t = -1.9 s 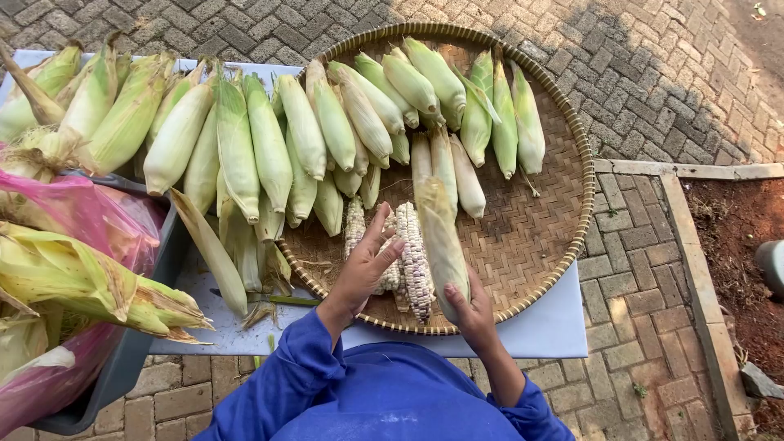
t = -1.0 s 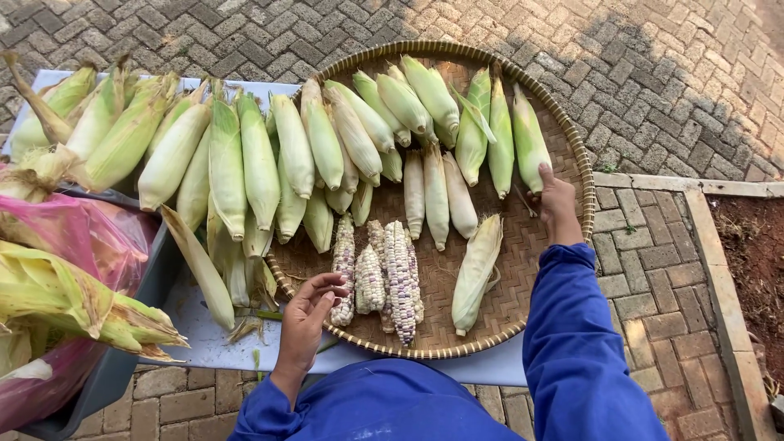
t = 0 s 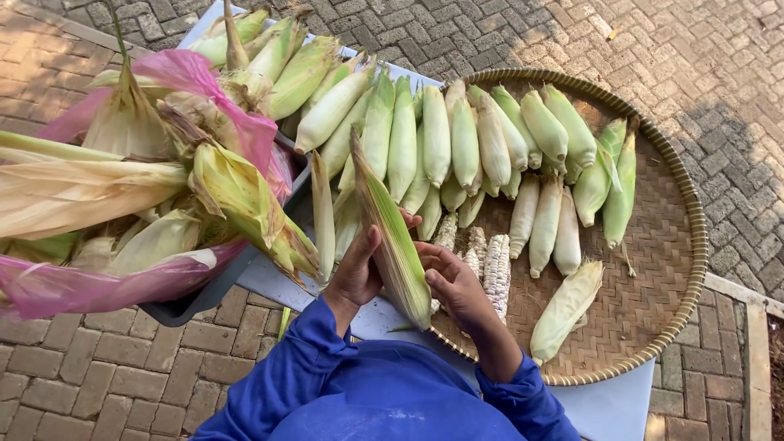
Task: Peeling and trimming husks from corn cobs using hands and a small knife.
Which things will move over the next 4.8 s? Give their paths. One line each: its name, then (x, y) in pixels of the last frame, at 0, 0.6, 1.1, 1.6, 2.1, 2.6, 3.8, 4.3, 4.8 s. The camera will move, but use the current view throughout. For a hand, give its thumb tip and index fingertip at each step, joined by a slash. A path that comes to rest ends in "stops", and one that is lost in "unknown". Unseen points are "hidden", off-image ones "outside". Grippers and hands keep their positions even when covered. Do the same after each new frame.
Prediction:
corn cob with cream inner husk: (393, 240) (347, 228) (347, 248) (266, 320) (243, 345) (92, 416) outside outside (263, 285)
small green-handled knife: (355, 271) (355, 271) (355, 271) (355, 271) (355, 271) (355, 271) (355, 271) (355, 271) (358, 253)
bunch of pale loose husks: (333, 223) (333, 223) (333, 223) (333, 223) (327, 184) (317, 158) hidden (140, 246) (140, 246)
left hand: (369, 229)/(401, 213) (341, 219)/(366, 207) (365, 267)/(369, 222) (304, 318)/(303, 281) (279, 332)/(276, 300) (121, 435)/(127, 359) outside outside (303, 289)/(289, 261)
right hand: (427, 270)/(412, 249) (432, 246)/(432, 241) (415, 229)/(415, 219) (331, 210)/(340, 199) (335, 236)/(324, 192) (315, 192)/(336, 134) (209, 272)/(223, 261) (338, 254)/(337, 248) (377, 268)/(371, 255)

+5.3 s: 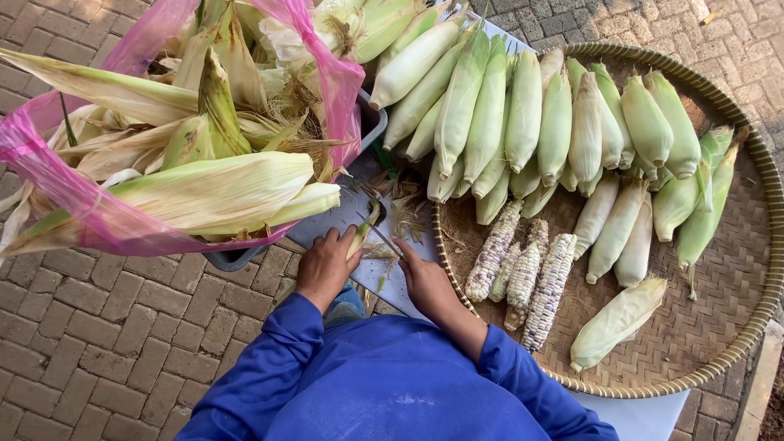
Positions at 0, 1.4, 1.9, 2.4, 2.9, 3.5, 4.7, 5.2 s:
corn cob with cream inner husk: (352, 246) (349, 240) (314, 275) (318, 292) (343, 269) (375, 286) (480, 278) (651, 335)
small green-handled knife: (397, 251) (386, 248) (379, 255) (402, 229) (407, 248) (431, 272) stops
left hand: (360, 255)/(353, 230) (359, 246)/(352, 222) (341, 257)/(335, 233) (336, 242)/(356, 241) (346, 218)/(366, 230) (409, 236)/(432, 239) (461, 164)/(476, 165) (495, 227)/(504, 205)
right hand: (401, 261)/(400, 240) (400, 271)/(388, 244) (402, 278)/(384, 250) (409, 250)/(406, 229) (404, 251)/(413, 222) (421, 236)/(418, 229) (507, 280)/(463, 289) (624, 337)/(669, 339)

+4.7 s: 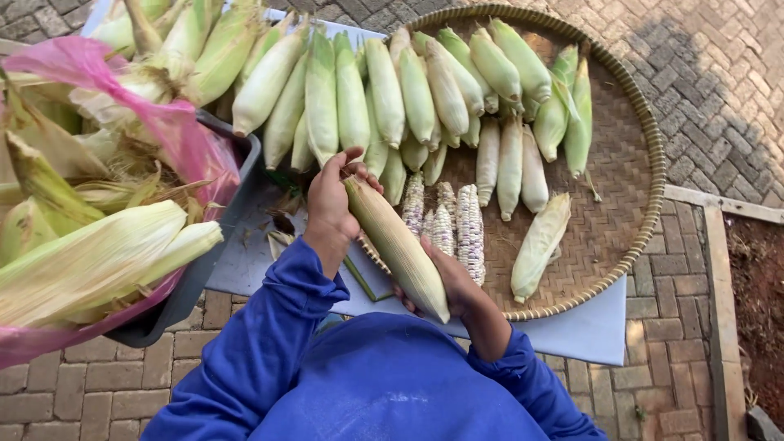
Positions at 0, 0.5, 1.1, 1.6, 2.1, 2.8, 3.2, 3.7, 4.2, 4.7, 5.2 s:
corn cob with cream inner husk: (398, 249) (592, 237) (568, 245) stops
slender green corn cob: (578, 119) (578, 119) (589, 130) (454, 199) (366, 208) (335, 189) (328, 209) (385, 244) (366, 358) (366, 357) (363, 313)
left hand: (344, 156)/(360, 151) (396, 199)/(400, 177) (366, 256)/(370, 234) (439, 210)/(448, 184) (391, 258)/(373, 171) (379, 220)/(328, 170) (274, 177)/(279, 175) (332, 251)/(298, 202) (339, 353)/(339, 364) (325, 355)/(344, 367) (356, 347)/(336, 328)
right hand: (424, 241)/(394, 265) (557, 251)/(594, 237) (593, 156)/(582, 166) (492, 253)/(464, 274) (427, 224)/(394, 246) (407, 222)/(401, 237) (381, 240)/(398, 215) (455, 223)/(470, 249) (414, 330)/(443, 335) (418, 324)/(426, 342) (415, 274)/(398, 262)

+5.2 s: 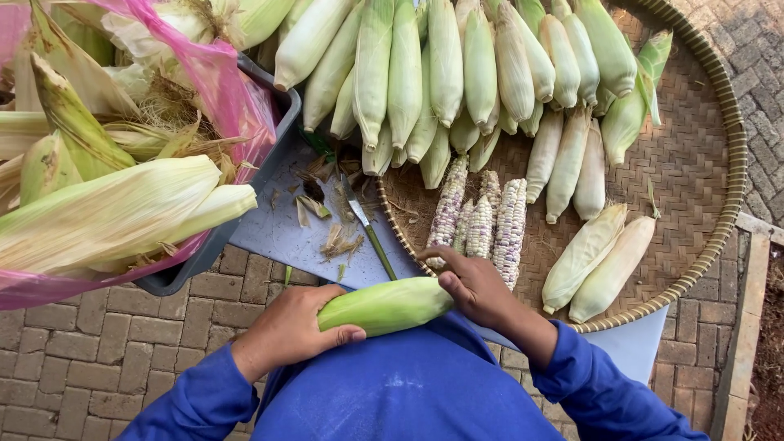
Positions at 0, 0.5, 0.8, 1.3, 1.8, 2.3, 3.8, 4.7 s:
slender green corn cob: (380, 307) (368, 297) (374, 329) (376, 321) (367, 298) (373, 282) (437, 261) (456, 225)
large green corn husk: hidden hidden hidden hidden hidden hidden (489, 240) (491, 186)
left hand: (364, 337)/(346, 310) (355, 314)/(337, 290) (350, 371)/(350, 335) (343, 353)/(349, 347) (356, 317)/(337, 271) (345, 331)/(342, 244) (394, 299)/(402, 271) (423, 273)/(442, 271)
right hand: (441, 274)/(422, 255) (410, 268)/(439, 269) (419, 302)/(446, 309) (430, 276)/(426, 302) (397, 255)/(436, 273) (426, 216)/(429, 226) (525, 131)/(515, 102) (587, 107)/(576, 45)

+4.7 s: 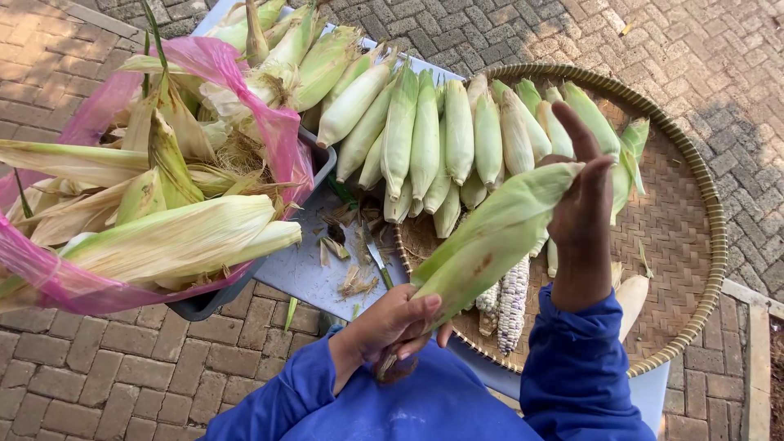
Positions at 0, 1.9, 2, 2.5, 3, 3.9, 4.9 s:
slender green corn cob: (472, 261) (368, 299) (350, 303) (322, 363) (296, 344) (327, 288) (335, 278)
large green corn husk: (502, 227) hidden (591, 104) (120, 117) (153, 129) stops
left hand: (442, 305)/(457, 305) (323, 363)/(315, 388) (294, 383)/(289, 407) outside (254, 418)/(255, 439) (343, 288)/(328, 243) (345, 289)/(333, 270)

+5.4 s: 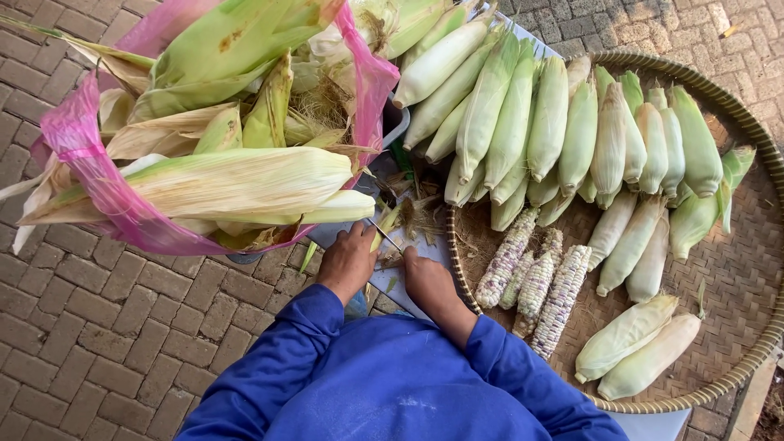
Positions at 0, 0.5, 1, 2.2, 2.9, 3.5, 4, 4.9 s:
slender green corn cob: (370, 240) (368, 245) (364, 240) (353, 269) (374, 269) (461, 217) (446, 244) (354, 232)
small green-handled knife: (396, 247) (401, 256) (415, 268) (422, 248) (424, 226) (512, 270) (501, 320) (574, 267)
thin pale green corn husk: hidden hidden hidden hidden hidden hidden (476, 264) (488, 239)
left hand: (378, 254)/(370, 233) (374, 252)/(365, 230) (373, 251)/(363, 225) (385, 244)/(387, 230) (391, 239)/(409, 215) (462, 230)/(448, 160) (393, 199)/(411, 188) (309, 215)/(341, 205)
right hand: (411, 265)/(413, 262) (411, 268)/(415, 265) (430, 286)/(436, 286) (425, 260)/(415, 235) (432, 234)/(431, 221) (492, 277)/(492, 264) (504, 306)/(501, 291) (534, 251)/(539, 242)

